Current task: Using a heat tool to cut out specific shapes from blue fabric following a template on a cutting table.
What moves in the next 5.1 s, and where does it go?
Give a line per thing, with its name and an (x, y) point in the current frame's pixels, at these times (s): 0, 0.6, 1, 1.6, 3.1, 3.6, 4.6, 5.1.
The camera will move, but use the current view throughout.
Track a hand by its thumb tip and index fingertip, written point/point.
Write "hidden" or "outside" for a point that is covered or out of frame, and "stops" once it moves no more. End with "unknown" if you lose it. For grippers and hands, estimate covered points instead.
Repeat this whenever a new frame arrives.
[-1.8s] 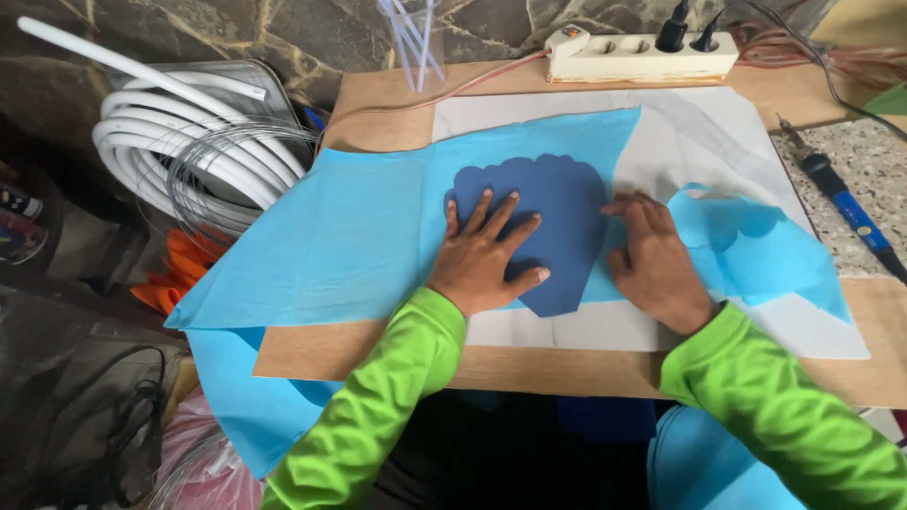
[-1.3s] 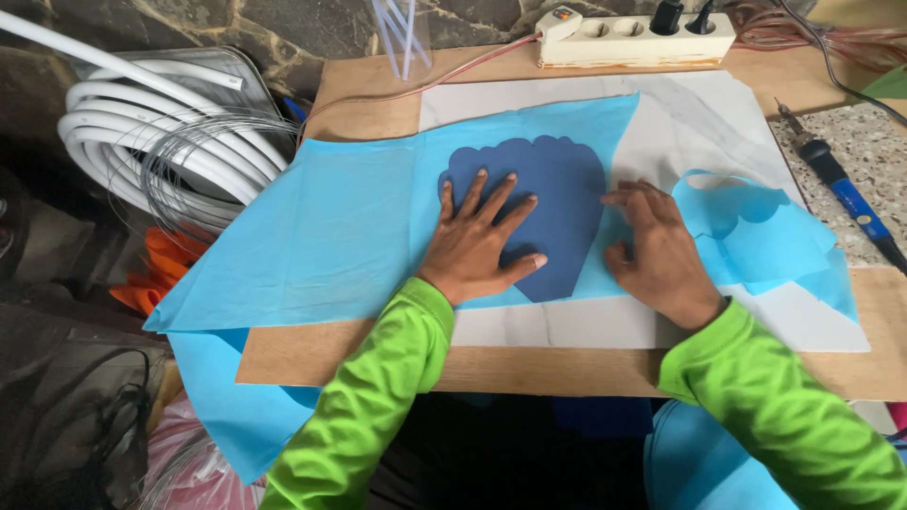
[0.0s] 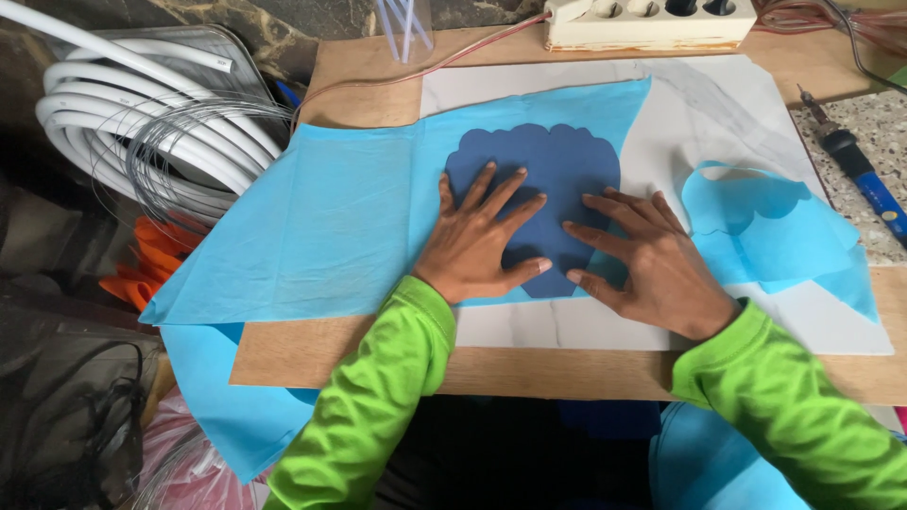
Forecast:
blue and black soldering iron: (867, 181) (867, 181) (867, 181) (867, 181) (867, 181) (861, 184) outside (730, 185)
dark blue scalloped template: (536, 203) (534, 204) (534, 204) (533, 204) (519, 214) stops
left hand: (542, 265)/(544, 200) (542, 256)/(532, 185) (539, 264)/(528, 189) (536, 269)/(544, 206) (557, 290)/(566, 227) (555, 296)/(563, 231) (552, 304)/(575, 216) (549, 297)/(583, 212)
right hand: (575, 277)/(565, 231) (576, 283)/(564, 238) (578, 283)/(564, 238) (578, 284)/(563, 236) (595, 289)/(609, 237) outside/(891, 136) outside (673, 169)/(688, 148)

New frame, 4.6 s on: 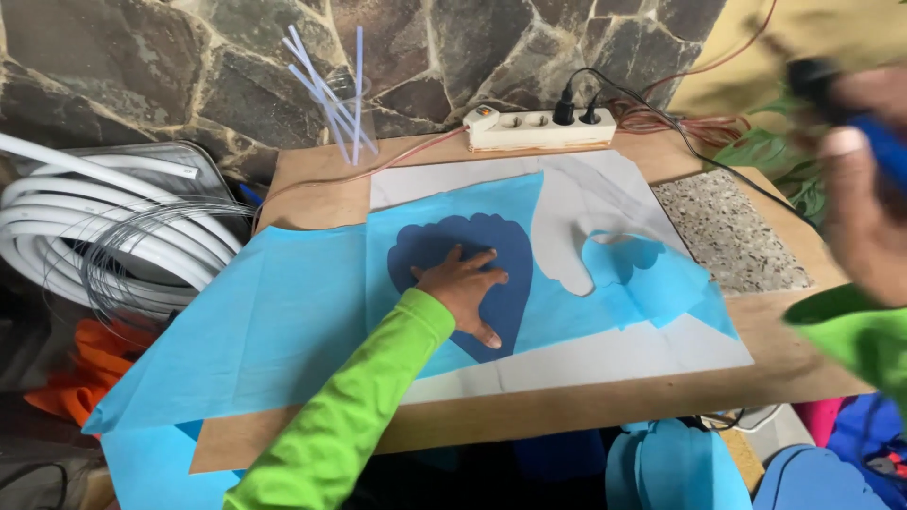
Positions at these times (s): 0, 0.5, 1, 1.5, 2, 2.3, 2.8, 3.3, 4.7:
blue and black soldering iron: (872, 130) (620, 244) (622, 248) (612, 251) (603, 269) (601, 278) (601, 299) (601, 316) (609, 368)
right hand: (810, 141)/(789, 113) (569, 235)/(576, 219) (570, 234)/(572, 228) (557, 237)/(561, 231) (547, 249)/(551, 249) (541, 260)/(544, 260) (536, 288)/(541, 279) (528, 306)/(532, 294) (509, 352)/(514, 345)

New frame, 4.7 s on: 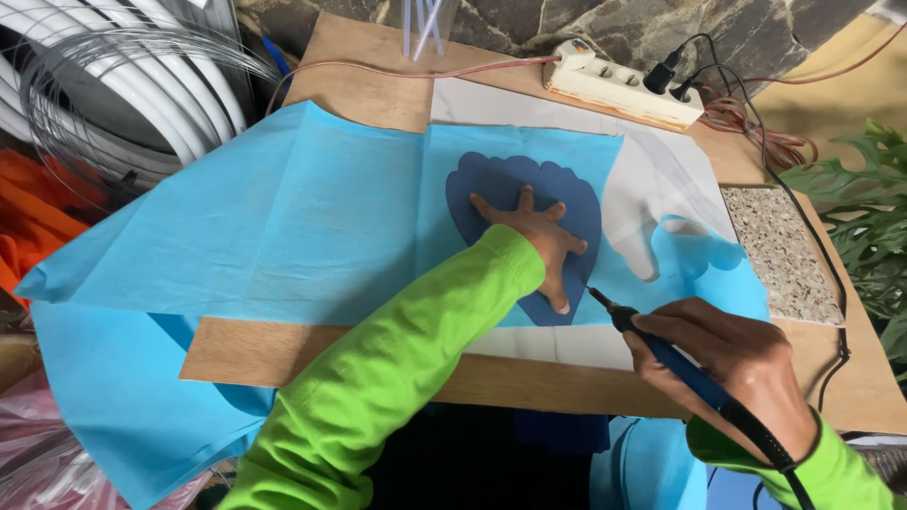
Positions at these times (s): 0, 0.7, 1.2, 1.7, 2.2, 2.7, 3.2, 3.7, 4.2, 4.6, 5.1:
blue and black soldering iron: (679, 367) (677, 397) (670, 409) (666, 415) (738, 304) (714, 281) (707, 279) (702, 277) (691, 316) (689, 327) (682, 356)
right hand: (628, 334)/(639, 327) (630, 377)/(633, 364) (628, 381)/(628, 380) (630, 391)/(630, 387) (700, 276)/(702, 263) (678, 250)/(679, 251) (675, 246)/(674, 250) (667, 247)/(668, 249) (659, 281)/(661, 284) (653, 294)/(658, 298) (641, 320)/(647, 325)

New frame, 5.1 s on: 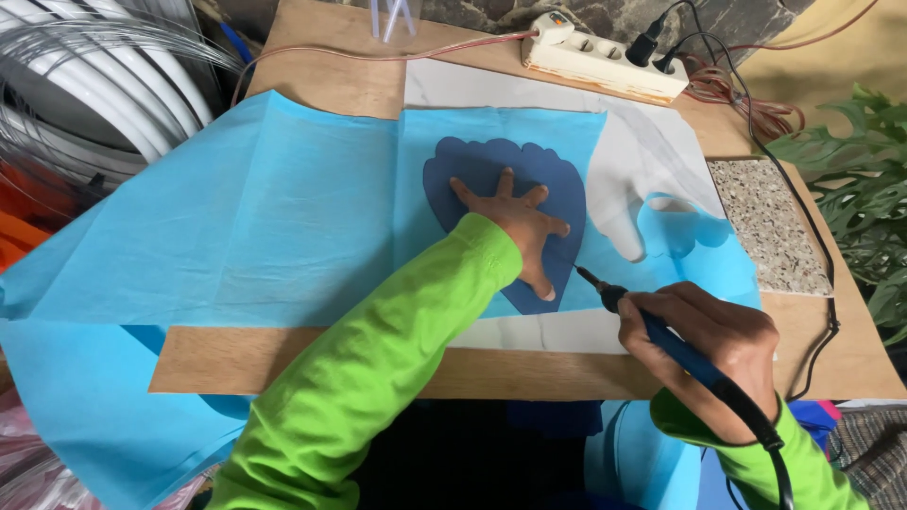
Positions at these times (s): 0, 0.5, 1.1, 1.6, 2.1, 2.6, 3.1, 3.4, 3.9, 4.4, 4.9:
blue and black soldering iron: (666, 340) (663, 369) (658, 397) (667, 406) (653, 299) (654, 283) (677, 264) (650, 270) (744, 262) (714, 243) (703, 243)
light blue fabric scrap: (680, 258) (680, 258) (680, 258) (680, 258) (680, 258) (727, 257) (743, 255) (737, 255) (680, 269) stops
left hand: (552, 304)/(566, 232) (551, 306)/(565, 231) (550, 308)/(565, 233) (551, 307)/(566, 233) (560, 305)/(574, 231) (564, 295)/(574, 238) (563, 300)/(574, 238) (565, 298)/(576, 239) (560, 275)/(575, 235) stops
right hand: (623, 305)/(630, 309) (618, 323)/(624, 334) (613, 357)/(620, 360) (623, 376)/(630, 377) (662, 317)/(628, 302) (638, 315)/(631, 291) (650, 299)/(643, 268) (629, 294)/(626, 266) (731, 281)/(707, 224) (674, 221)/(686, 217) (666, 223)/(674, 221)

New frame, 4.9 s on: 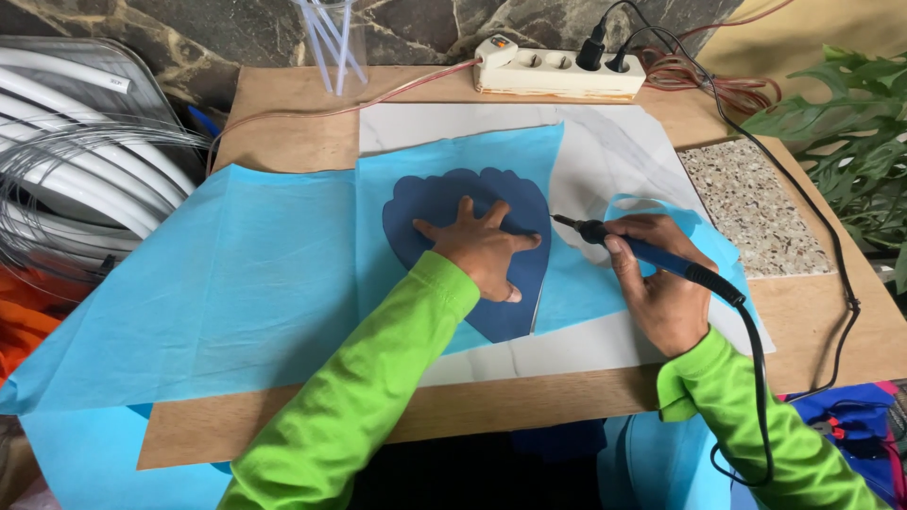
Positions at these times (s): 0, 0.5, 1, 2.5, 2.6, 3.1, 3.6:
blue and black soldering iron: (646, 251) (641, 255) (626, 279) (669, 298) (683, 291) (618, 262) (668, 233)
light blue fabric scrap: (612, 280) (612, 280) (612, 280) (612, 280) (612, 280) (685, 252) (712, 226)
right hand: (606, 236)/(616, 231) (601, 239)/(608, 234) (584, 259)/(589, 254) (650, 307)/(653, 275) (674, 284)/(664, 263) (591, 300)/(590, 274) (640, 265)/(642, 239)

